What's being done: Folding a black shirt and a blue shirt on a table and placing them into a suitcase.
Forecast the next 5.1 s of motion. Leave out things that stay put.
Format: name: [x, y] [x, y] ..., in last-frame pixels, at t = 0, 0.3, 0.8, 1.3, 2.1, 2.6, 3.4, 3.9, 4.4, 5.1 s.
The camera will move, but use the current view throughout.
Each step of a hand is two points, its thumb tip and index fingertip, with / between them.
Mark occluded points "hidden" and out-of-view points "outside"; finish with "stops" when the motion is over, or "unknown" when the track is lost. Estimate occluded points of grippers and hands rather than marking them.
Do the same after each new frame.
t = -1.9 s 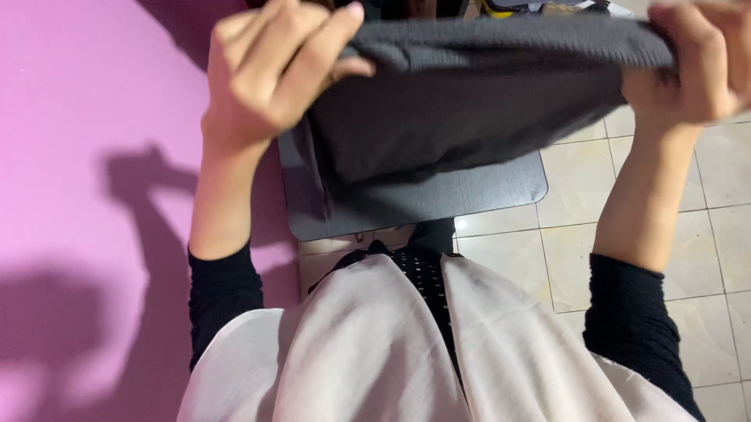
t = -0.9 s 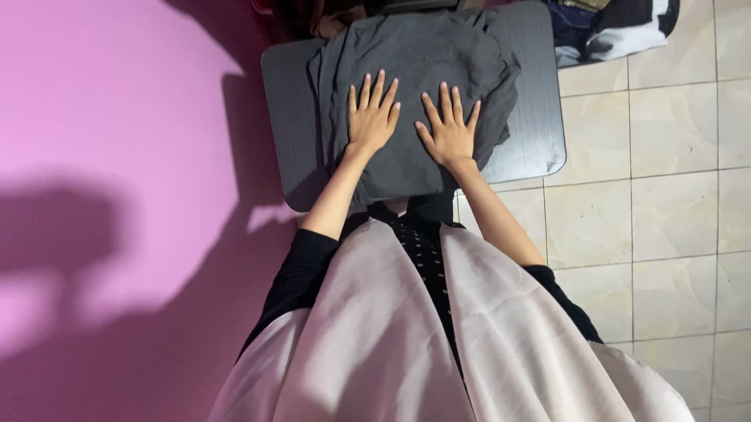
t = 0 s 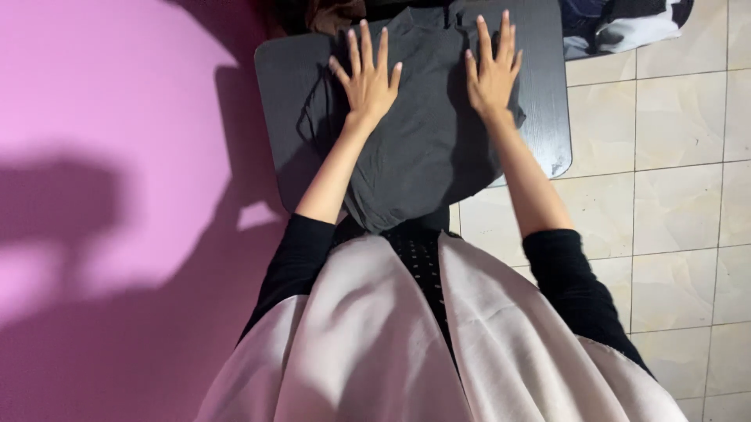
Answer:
black shirt: [420, 123] [418, 119] [418, 120] [412, 131] [415, 134] [418, 150] [433, 180] [457, 242] [415, 121] [399, 122]
left hand: [403, 71]/[387, 36] [397, 77]/[389, 53] [373, 83]/[375, 68] [406, 88]/[395, 58] [404, 90]/[396, 67] [399, 118]/[396, 110] [429, 206]/[435, 206] [361, 263]/[336, 279] [386, 62]/[362, 22] [383, 126]/[367, 98]
right hand: [464, 58]/[475, 24] [469, 61]/[465, 36] [474, 60]/[485, 31] [437, 89]/[445, 64] [441, 83]/[447, 58] [467, 114]/[455, 107] [472, 205]/[460, 212] [649, 242]/[653, 258] [458, 47]/[471, 20] [428, 119]/[432, 88]

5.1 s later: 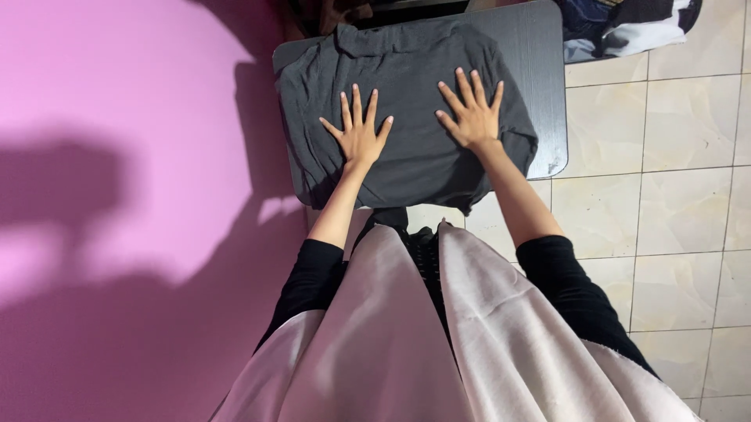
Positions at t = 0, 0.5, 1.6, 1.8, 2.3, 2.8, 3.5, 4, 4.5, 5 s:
black shirt: [408, 115] [407, 108] [422, 119] [422, 118] [418, 120] [421, 124] [419, 117] [414, 119] [404, 124] [405, 129]
left hand: [392, 119]/[377, 90] [386, 130]/[367, 94] [417, 133]/[401, 99] [415, 132]/[400, 99] [425, 133]/[411, 101] [467, 141]/[465, 108] [466, 138]/[465, 107] [462, 134]/[463, 108] [479, 122]/[484, 96] [474, 124]/[479, 98]
right hand: [437, 112]/[442, 81] [437, 109]/[443, 81] [472, 121]/[476, 95] [471, 120]/[475, 94] [521, 126]/[530, 99] [523, 140]/[537, 118] [529, 138]/[535, 121] [515, 129]/[515, 114] [478, 171]/[489, 149] [483, 196]/[483, 184]

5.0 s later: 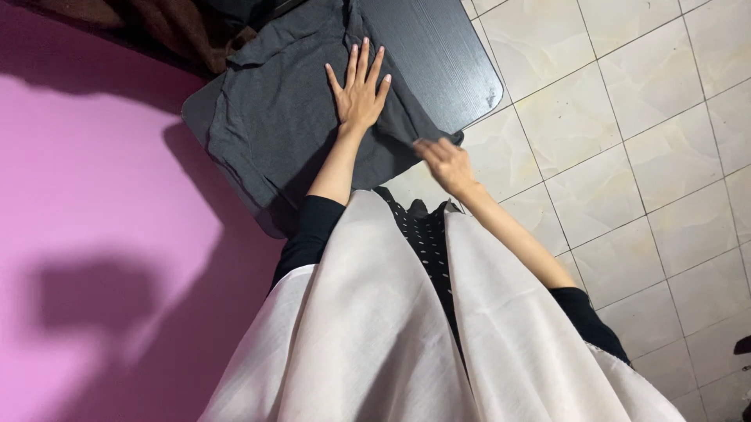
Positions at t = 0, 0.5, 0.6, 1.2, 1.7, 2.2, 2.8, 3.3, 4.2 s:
black shirt: [319, 115] [322, 118] [320, 118] [320, 120] [320, 123] [319, 124] [320, 122] [313, 125] [306, 130]
left hand: [388, 78]/[381, 49] [387, 82]/[383, 53] [386, 82]/[381, 55] [374, 83]/[371, 59] [367, 77]/[364, 57] [365, 80]/[357, 54] [363, 79]/[356, 54] [359, 80]/[351, 57] [341, 85]/[330, 62]
right hand: [424, 150]/[418, 138] [403, 137]/[401, 105] [410, 140]/[403, 116] [398, 152]/[400, 133] [388, 165]/[385, 156] [397, 156]/[398, 132] [396, 166]/[399, 140] [402, 136]/[408, 113] [407, 153]/[408, 143]

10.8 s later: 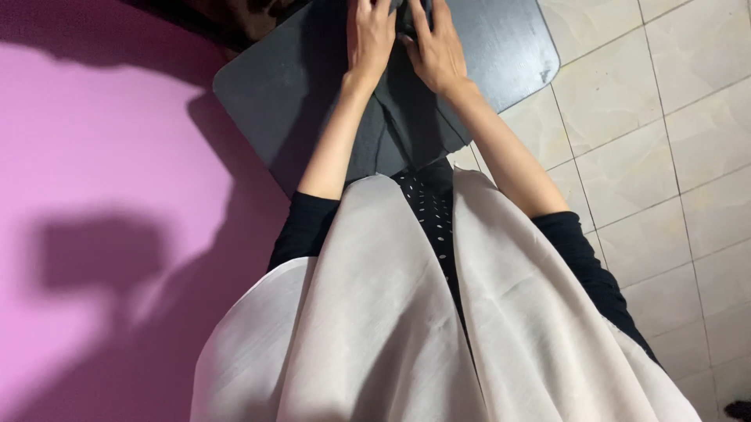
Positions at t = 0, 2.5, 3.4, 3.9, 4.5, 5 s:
black shirt: [405, 88] [472, 108] [420, 80] [421, 47] [410, 54] [407, 54]
left hand: [395, 11]/outside [589, 147]/[612, 100] [439, 171]/[443, 162] [438, 84]/[426, 48] [431, 135]/[422, 108] [428, 137]/[425, 108]
right hand: [405, 44]/outside outside [472, 158]/[466, 161] [429, 112]/[420, 76] [440, 132]/[429, 96] [449, 121]/[428, 108]

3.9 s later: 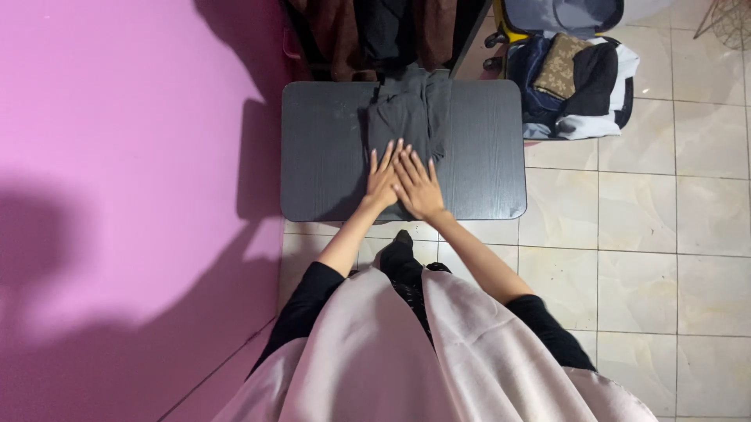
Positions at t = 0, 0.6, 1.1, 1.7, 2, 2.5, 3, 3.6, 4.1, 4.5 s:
black shirt: [407, 138] [398, 139] [396, 139] [394, 134] [389, 130] [393, 142] [380, 154] [381, 156] [439, 137] [514, 81]
left hand: [409, 171]/[410, 142] [388, 205]/[390, 181] [386, 208]/[392, 183] [385, 119]/[376, 104] [387, 136]/[384, 111] [382, 154]/[382, 133] [378, 208]/[377, 161] [369, 206]/[379, 167] [420, 183]/[437, 145] [492, 119]/[518, 81]
right hand: [394, 183]/[398, 155] [396, 205]/[399, 174] [406, 202]/[394, 182] [408, 129]/[412, 111] [390, 144]/[393, 117] [390, 160]/[392, 135] [380, 208]/[370, 171] [393, 203]/[375, 177] [442, 182]/[433, 157] [513, 114]/[510, 92]

